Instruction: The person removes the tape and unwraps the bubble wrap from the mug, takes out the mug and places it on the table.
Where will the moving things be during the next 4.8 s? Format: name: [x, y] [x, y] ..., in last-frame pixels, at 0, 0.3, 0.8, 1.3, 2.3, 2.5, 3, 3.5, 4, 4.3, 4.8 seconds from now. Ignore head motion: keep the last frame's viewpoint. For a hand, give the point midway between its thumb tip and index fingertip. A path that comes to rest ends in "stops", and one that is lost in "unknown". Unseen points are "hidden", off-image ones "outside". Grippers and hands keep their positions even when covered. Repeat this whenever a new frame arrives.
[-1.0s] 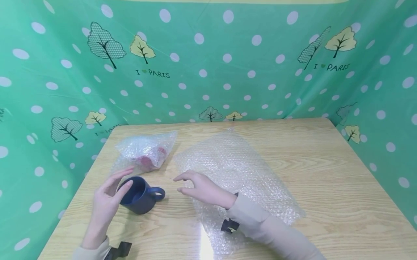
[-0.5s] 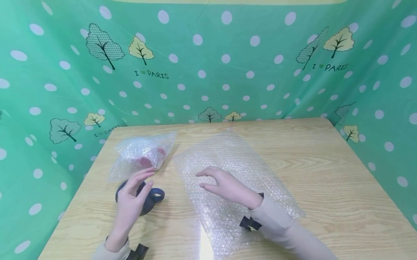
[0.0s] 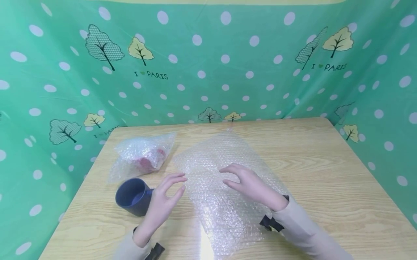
clear bubble wrap sheet: [233, 185] [233, 185] [233, 185] [233, 184] [234, 185] [237, 185] [250, 182] [265, 180] [277, 178] [282, 177] [291, 174]
left hand: [182, 185] [199, 192] [212, 201] [215, 209] [218, 216] [219, 215] [230, 207] [244, 200] [255, 194] [260, 191] [268, 188]
right hand: [219, 178] [232, 177] [249, 184] [259, 191] [265, 201] [268, 202] [280, 205] [294, 206] [306, 203] [311, 202] [319, 198]

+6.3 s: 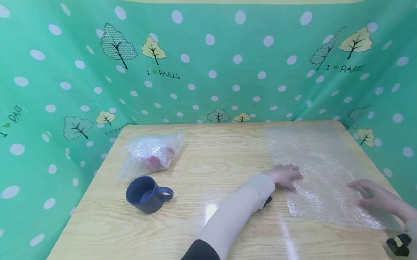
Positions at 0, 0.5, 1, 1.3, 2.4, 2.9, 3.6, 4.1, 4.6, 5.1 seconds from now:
right hand: [352, 196] [356, 195] [358, 194] [358, 194] [352, 186] [333, 180] [313, 180] [301, 181] [290, 184] [280, 185]

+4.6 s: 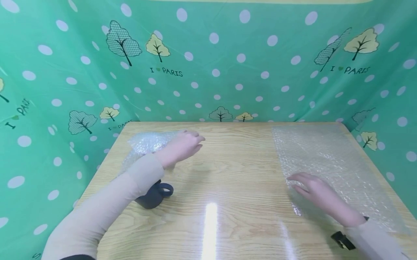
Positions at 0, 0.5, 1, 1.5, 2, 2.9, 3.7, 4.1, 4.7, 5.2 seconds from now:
bubble-wrapped red mug: [150, 147] [150, 147] [150, 147] [150, 147] [157, 149] [158, 149] [158, 150] [159, 149] [163, 145] [174, 145]
left hand: [200, 144] [175, 136] [158, 134] [154, 137] [157, 139] [160, 138] [161, 138] [159, 138] [162, 132] [177, 131]
right hand: [290, 184] [280, 185] [275, 187] [273, 191] [274, 192] [276, 194] stops

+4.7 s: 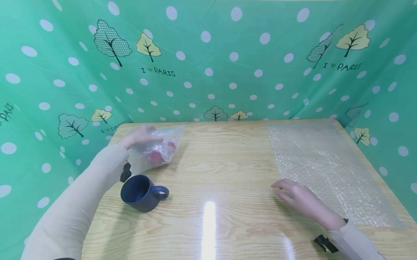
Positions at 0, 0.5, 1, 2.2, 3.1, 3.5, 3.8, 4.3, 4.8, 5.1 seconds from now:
bubble-wrapped red mug: [155, 147] [167, 147] [186, 149] [230, 162] [247, 175] [249, 178] stops
left hand: [155, 133] [170, 132] [192, 135] [237, 151] [255, 165] [258, 169] stops

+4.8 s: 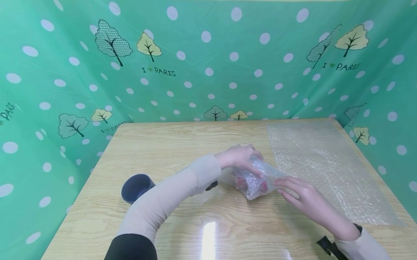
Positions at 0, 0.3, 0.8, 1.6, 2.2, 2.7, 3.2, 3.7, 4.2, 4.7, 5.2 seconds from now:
left hand: [262, 169] [261, 168] [253, 165] [237, 163] [229, 172] [227, 182] [231, 187] [234, 189] [235, 188] stops
right hand: [274, 190] [273, 188] [271, 185] [261, 177] [254, 172] [249, 171] stops

